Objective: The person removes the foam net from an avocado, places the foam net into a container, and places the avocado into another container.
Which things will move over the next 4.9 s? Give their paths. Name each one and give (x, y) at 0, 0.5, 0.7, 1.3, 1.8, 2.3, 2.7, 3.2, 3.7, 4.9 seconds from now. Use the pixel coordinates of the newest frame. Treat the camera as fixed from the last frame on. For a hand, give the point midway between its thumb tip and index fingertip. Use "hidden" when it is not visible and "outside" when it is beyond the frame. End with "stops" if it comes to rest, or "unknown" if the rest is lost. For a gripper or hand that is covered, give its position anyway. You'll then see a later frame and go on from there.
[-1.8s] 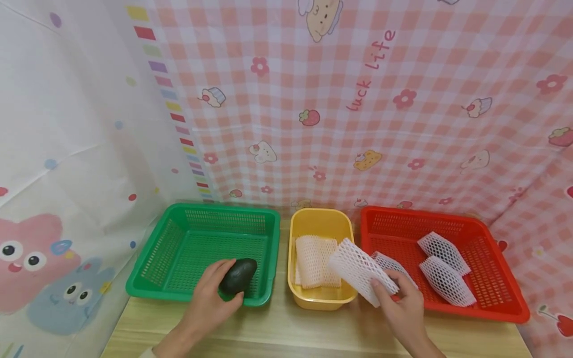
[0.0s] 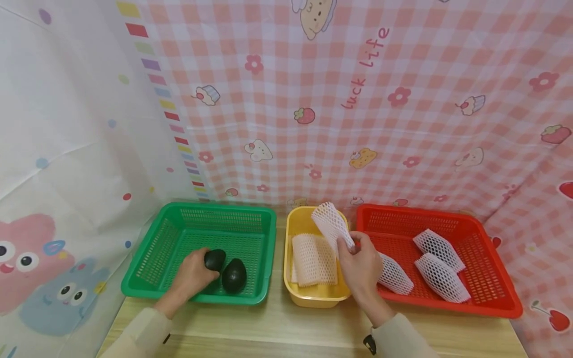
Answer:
dark green avocado: (214, 261) (215, 264) (215, 265) (214, 265) (213, 267) (213, 268) (211, 271) stops
white foam net: (334, 230) (330, 250) stops
dark green avocado: (391, 273) (391, 273) (391, 273) (391, 273) (384, 268) (384, 268) (387, 261) (398, 255) (405, 254) (386, 279)
white foam net: (393, 274) (393, 274) (393, 274) (393, 274) (379, 265) (379, 266) (381, 258) (393, 252) (401, 251) (379, 275)
left hand: (216, 259) (215, 262) (215, 262) (215, 263) (214, 263) (214, 263) (214, 261) (212, 253) (215, 247) (238, 264)
right hand: (340, 234) (334, 237) (345, 236) (375, 240) (377, 259) (374, 264) (379, 260) (390, 253) (394, 252) (378, 274)

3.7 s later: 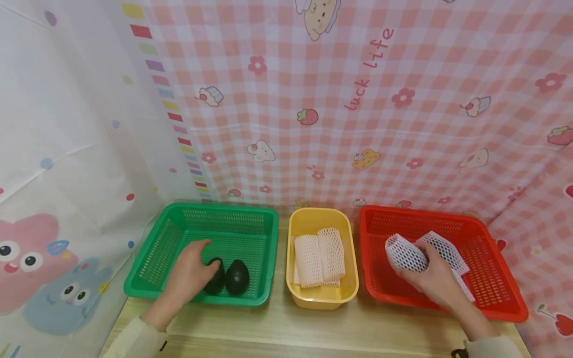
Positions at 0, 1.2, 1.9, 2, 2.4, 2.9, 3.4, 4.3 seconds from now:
dark green avocado: (409, 257) (391, 282) (373, 308) (370, 310) (360, 324) (344, 338) (332, 340) (326, 342)
white foam net: (406, 255) (389, 280) (372, 306) (369, 309) (359, 324) (343, 338) (332, 340) (328, 341)
left hand: (217, 247) (240, 265) (264, 284) (267, 288) (282, 306) (296, 331) (307, 333) (315, 332)
right hand: (397, 254) (381, 276) (362, 301) (359, 303) (349, 317) (336, 331) (325, 333) (324, 332)

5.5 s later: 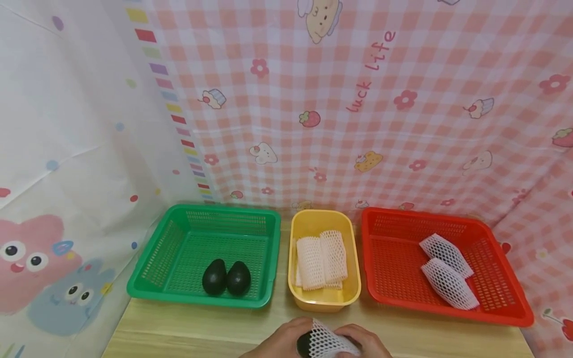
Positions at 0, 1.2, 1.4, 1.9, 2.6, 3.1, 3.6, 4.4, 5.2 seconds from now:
dark green avocado: (318, 345) (300, 336) (295, 332) (273, 310) (234, 275) (211, 259) (197, 257) (192, 263) (193, 268)
white foam net: (332, 342) (343, 343) (344, 342) (348, 342) (357, 305) (361, 275) (358, 261) (338, 241) (309, 259)
left hand: (321, 339) (301, 329) (295, 326) (273, 306) (238, 270) (216, 254) (202, 254) (196, 260) (197, 264)
right hand: (330, 335) (349, 335) (352, 335) (358, 333) (369, 303) (369, 276) (362, 261) (345, 244) (331, 248)

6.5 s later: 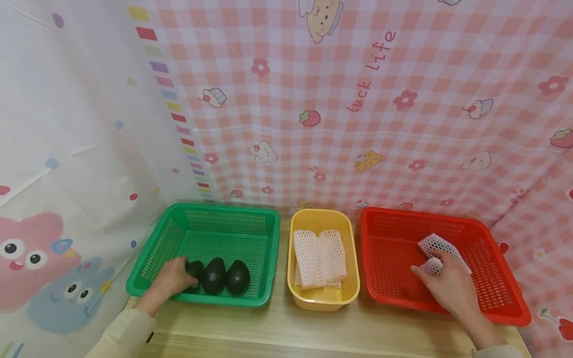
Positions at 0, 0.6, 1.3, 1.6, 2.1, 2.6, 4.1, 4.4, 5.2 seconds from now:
dark green avocado: (438, 270) (439, 274) (437, 270) (436, 268) (437, 260) (430, 261) (390, 301) (381, 312) (351, 332)
white foam net: (433, 266) (435, 272) (433, 268) (432, 266) (433, 258) (426, 259) (386, 298) (378, 310) (348, 331)
left hand: (196, 269) (195, 269) (196, 267) (194, 262) (192, 249) (199, 248) (248, 264) (259, 274) (282, 297)
right hand: (414, 255) (432, 273) unknown

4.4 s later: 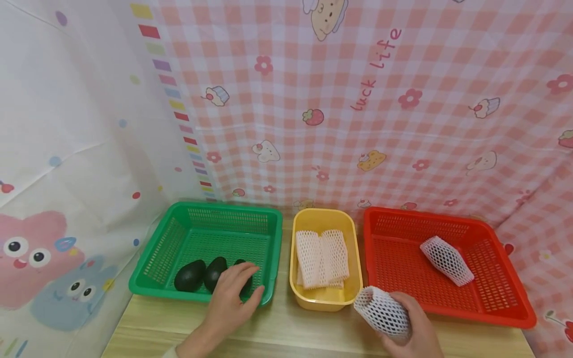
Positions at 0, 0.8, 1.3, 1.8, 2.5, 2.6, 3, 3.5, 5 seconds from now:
dark green avocado: (386, 314) (356, 334) (340, 338) (335, 339) (339, 340) (339, 341) (336, 341) (330, 339) (314, 332)
white foam net: (383, 312) (354, 333) (339, 337) (334, 339) (342, 340) (343, 341) (344, 341) (342, 339) (348, 338)
left hand: (262, 273) (284, 297) (301, 314) (310, 322) (318, 331) (319, 331) (323, 331) (323, 332) (313, 329)
right hand: (378, 308) (349, 324) (332, 330) (327, 332) (343, 332) (343, 333) (344, 335) (342, 334) (353, 334)

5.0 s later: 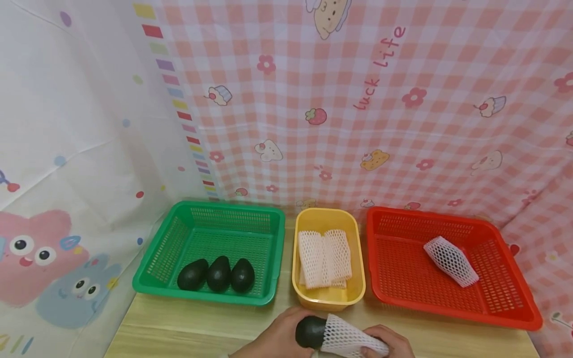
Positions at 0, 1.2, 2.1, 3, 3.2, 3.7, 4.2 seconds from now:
dark green avocado: (316, 332) (292, 322) (264, 282) (256, 266) stops
white foam net: (350, 338) (361, 335) (366, 296) (363, 260) (357, 251) (349, 238) (340, 258)
left hand: (316, 329) (295, 317) (270, 277) (260, 263) stops
right hand: (355, 334) (368, 331) (375, 294) (368, 262) (363, 256) (355, 243) (342, 248)

